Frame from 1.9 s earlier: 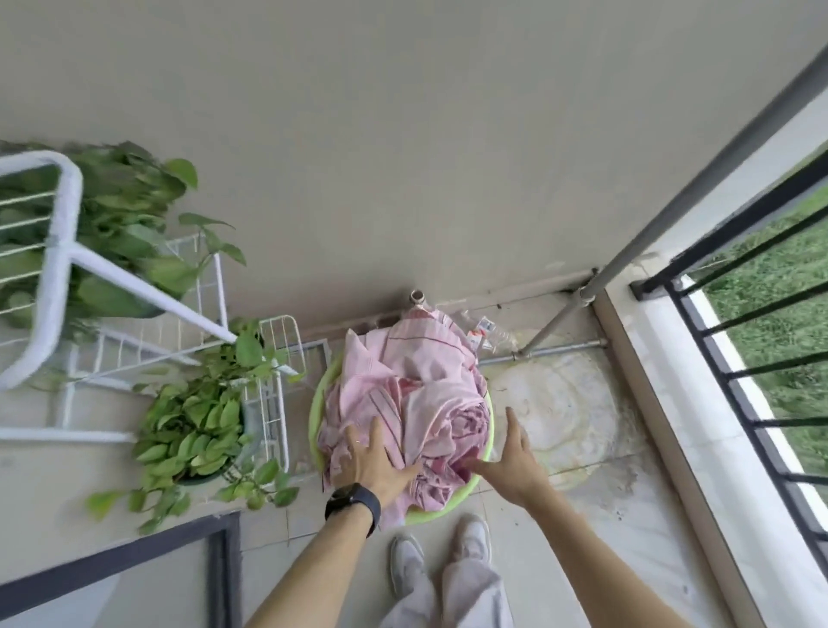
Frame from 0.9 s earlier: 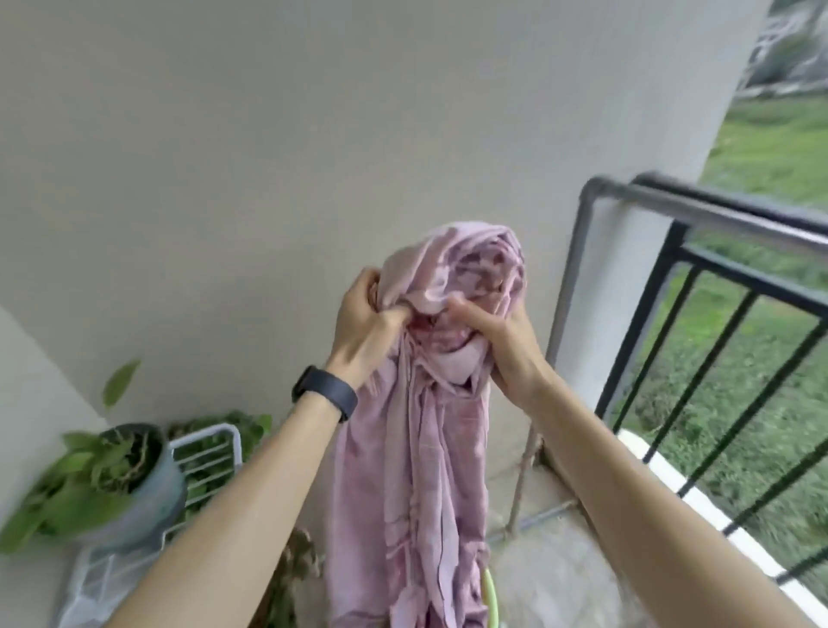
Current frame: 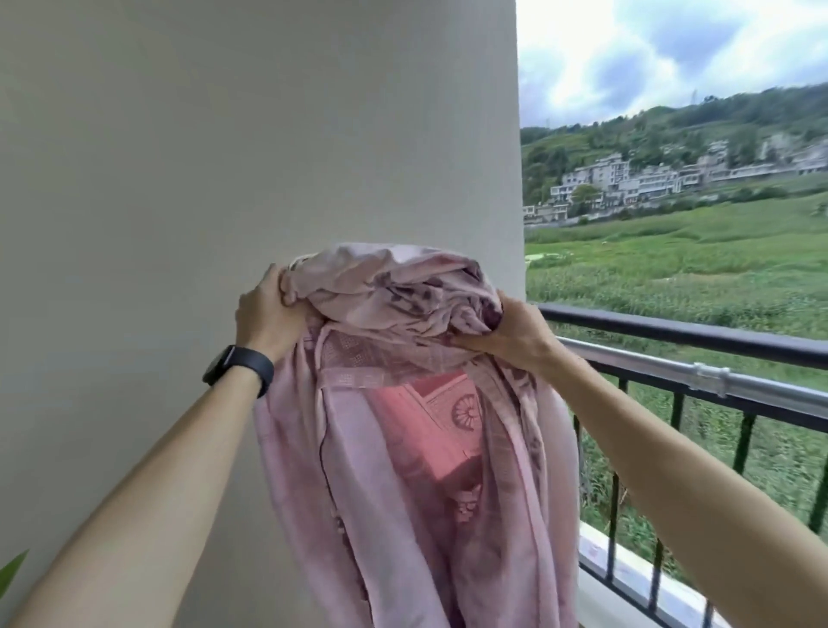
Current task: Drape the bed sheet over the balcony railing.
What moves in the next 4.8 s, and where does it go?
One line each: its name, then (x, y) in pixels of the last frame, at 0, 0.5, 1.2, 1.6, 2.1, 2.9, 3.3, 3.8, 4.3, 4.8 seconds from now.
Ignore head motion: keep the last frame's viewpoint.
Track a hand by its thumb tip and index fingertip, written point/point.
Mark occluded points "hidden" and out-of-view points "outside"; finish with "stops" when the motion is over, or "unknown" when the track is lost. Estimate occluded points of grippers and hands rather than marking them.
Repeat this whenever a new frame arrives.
pink floral bed sheet: (414, 427) (434, 470) (476, 460) (470, 426) (425, 434) (451, 512) (436, 471) (344, 407) (331, 353) (401, 342)
left hand: (301, 296)/(296, 288) (351, 305)/(376, 291) (463, 422)/(382, 377) (349, 403)/(330, 369) (348, 320)/(381, 320) (459, 430)/(364, 352) (351, 365)/(336, 365) (288, 299)/(283, 304) (290, 252)/(289, 229) (388, 260)/(381, 248)
right hand: (451, 341)/(472, 311) (474, 437)/(481, 421) (478, 313)/(483, 326) (534, 349)/(543, 331) (476, 513)/(454, 498) (436, 342)/(424, 344) (442, 325)/(441, 307) (365, 287)/(365, 273) (359, 249)/(359, 236) (435, 239)/(435, 227)

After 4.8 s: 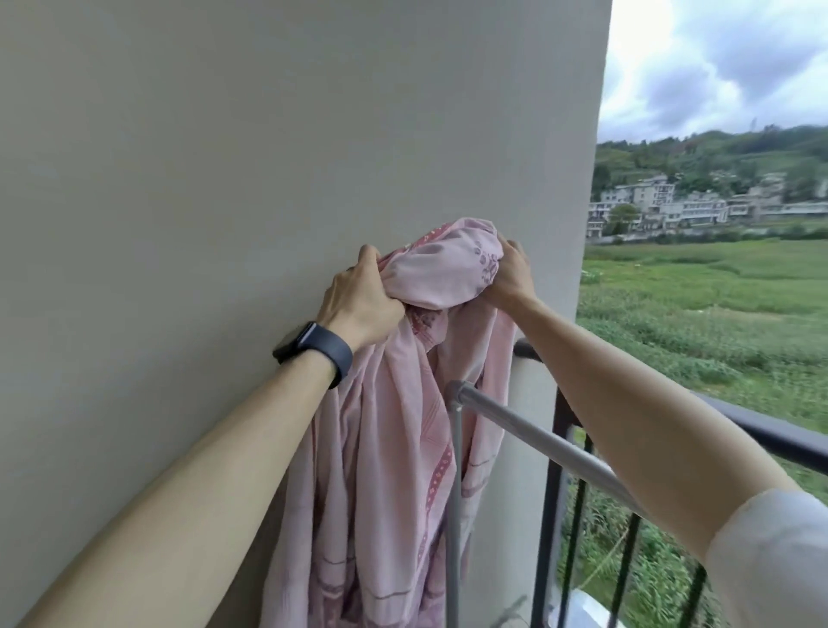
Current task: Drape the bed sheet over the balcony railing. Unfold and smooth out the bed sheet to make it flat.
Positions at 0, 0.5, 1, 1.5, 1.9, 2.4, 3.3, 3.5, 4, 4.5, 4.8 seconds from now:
pink floral bed sheet: (395, 421) (488, 500) outside outside outside outside outside outside (573, 616) (579, 613) (570, 625)
left hand: (385, 298)/(376, 276) (492, 375)/(474, 333) (572, 465)/(527, 447) (554, 457)/(538, 461) (494, 365)/(485, 375) (492, 413)/(489, 416) (491, 410)/(500, 442) (483, 414)/(495, 434) (477, 430)/(467, 409) (452, 410)/(464, 421) (456, 377)/(475, 388)
right hand: (469, 264)/(470, 245) (592, 335)/(586, 317) (684, 487)/(680, 496) (617, 495)/(714, 487) (648, 421)/(632, 459) (689, 493)/(694, 501) (645, 472)/(711, 453) (538, 426)/(591, 407) (534, 467)/(548, 433) (572, 463)/(588, 460) (569, 465)/(581, 455)

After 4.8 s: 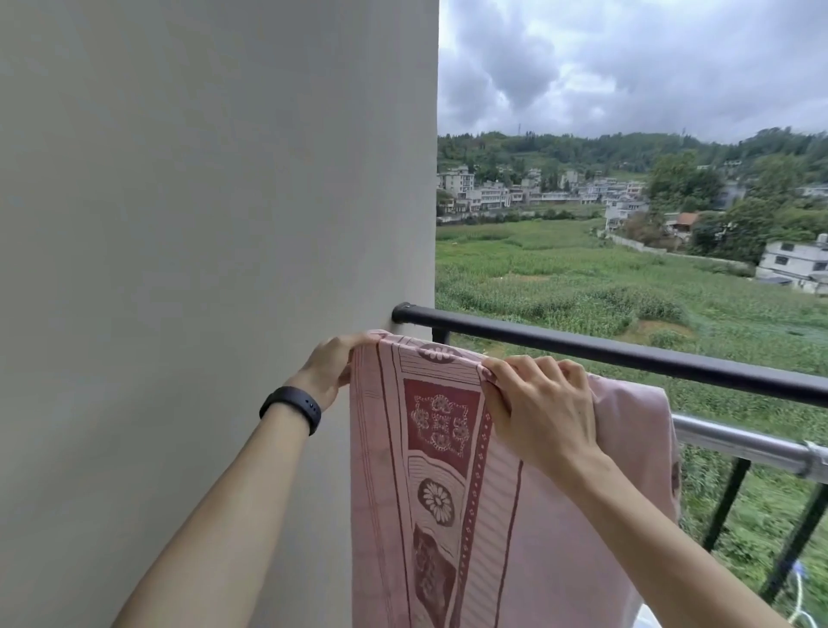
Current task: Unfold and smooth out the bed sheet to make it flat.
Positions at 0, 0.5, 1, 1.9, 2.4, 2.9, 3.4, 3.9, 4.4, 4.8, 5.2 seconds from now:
pink floral bed sheet: (498, 499) (506, 499) (557, 536) (582, 525) (575, 535) (580, 544) (598, 579) (668, 610) (673, 627) outside outside
left hand: (380, 333)/(395, 341) (380, 319)/(385, 337) (389, 354)/(402, 349) (398, 334)/(393, 339) (387, 340)/(389, 350) (570, 397)/(567, 366) (614, 393)/(609, 386) (593, 382)/(573, 391) (648, 386)/(623, 381) (655, 390)/(628, 398) (649, 385)/(629, 390)
right hand: (488, 379)/(491, 371) (518, 382)/(521, 379) (455, 383)/(471, 349) (541, 400)/(572, 396) (514, 382)/(520, 372) outside (800, 465)/(742, 456) outside outside outside outside

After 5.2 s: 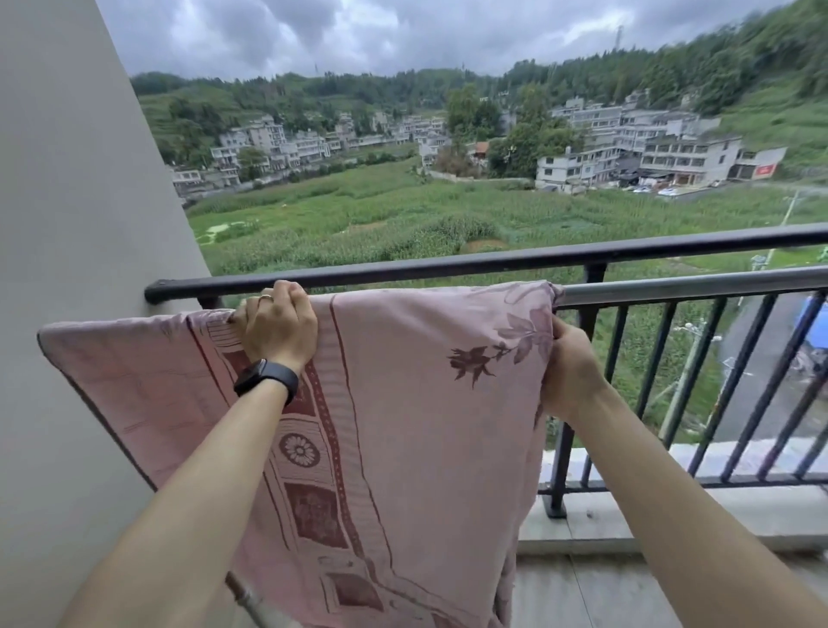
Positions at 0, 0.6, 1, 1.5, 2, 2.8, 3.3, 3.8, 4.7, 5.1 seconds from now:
pink floral bed sheet: (349, 447) (382, 435) (396, 452) (409, 444) (409, 433) (395, 437) (357, 439) (317, 443) (378, 447) (422, 447)
left hand: (288, 290)/(290, 298) (292, 287)/(296, 298) (377, 290)/(371, 302) (357, 286)/(349, 295) (355, 290)/(351, 300) (332, 291)/(326, 302) (305, 299)/(298, 311) (282, 302)/(291, 300) (264, 303)/(266, 311) (435, 293)/(426, 286)
right hand: (543, 310)/(490, 315) (651, 277)/(627, 269) (603, 283)/(541, 313) (660, 242)/(636, 265) (615, 311)/(588, 330) (635, 302)/(624, 312) unknown

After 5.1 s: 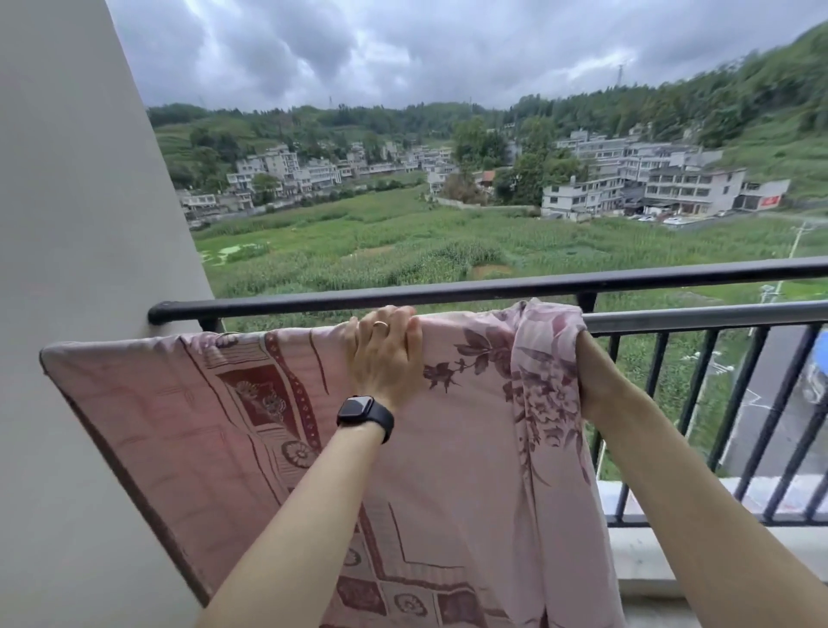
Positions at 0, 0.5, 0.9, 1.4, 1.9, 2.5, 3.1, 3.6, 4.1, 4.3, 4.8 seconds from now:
pink floral bed sheet: (395, 473) (469, 468) (492, 478) (562, 477) (705, 462) (722, 460) outside outside outside outside outside
left hand: (413, 322)/(408, 314) (378, 316)/(369, 326) (486, 320)/(466, 328) (609, 292)/(580, 286) (628, 305)/(594, 316) (823, 302)/(773, 312) outside outside outside outside outside
right hand: (532, 309)/(506, 327) (667, 361)/(644, 361) (690, 329)/(670, 323) (806, 310)/(766, 311) outside outside outside outside outside outside outside

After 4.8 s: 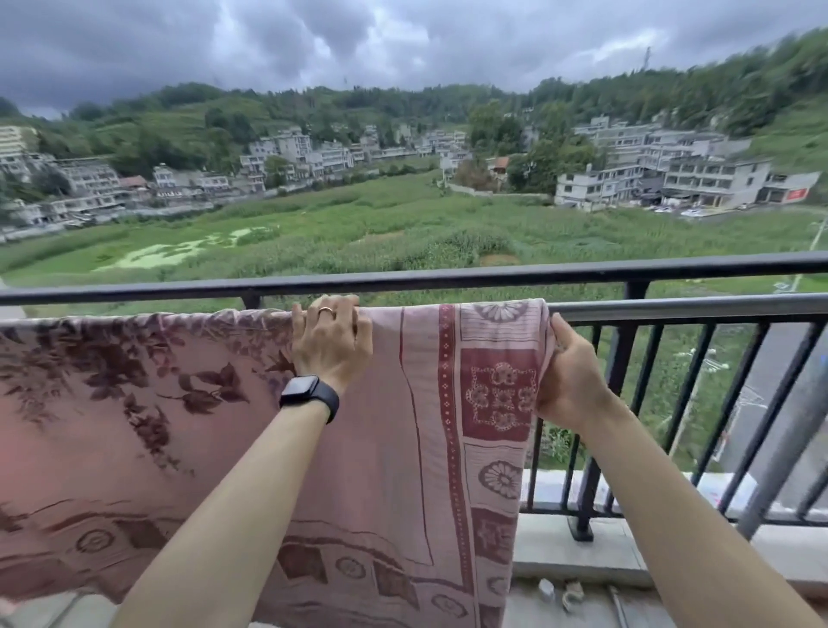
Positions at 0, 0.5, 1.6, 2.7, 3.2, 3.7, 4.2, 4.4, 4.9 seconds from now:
pink floral bed sheet: (323, 466) (357, 459) (500, 456) (500, 445) (487, 431) (553, 450) (570, 427) (629, 436) (703, 438)
left hand: (359, 315)/(353, 308) (377, 311)/(361, 316) (475, 303)/(453, 295) (639, 309)/(607, 297) (622, 306)/(584, 304) (584, 303)/(552, 305) (730, 302)/(694, 276) (781, 310)/(736, 299) outside/(813, 280)
right hand: (556, 317)/(493, 330) (657, 275)/(610, 288) (740, 336)/(724, 356) (751, 297)/(735, 312) (758, 324)/(739, 342) (784, 273)/(778, 285) outside outside outside

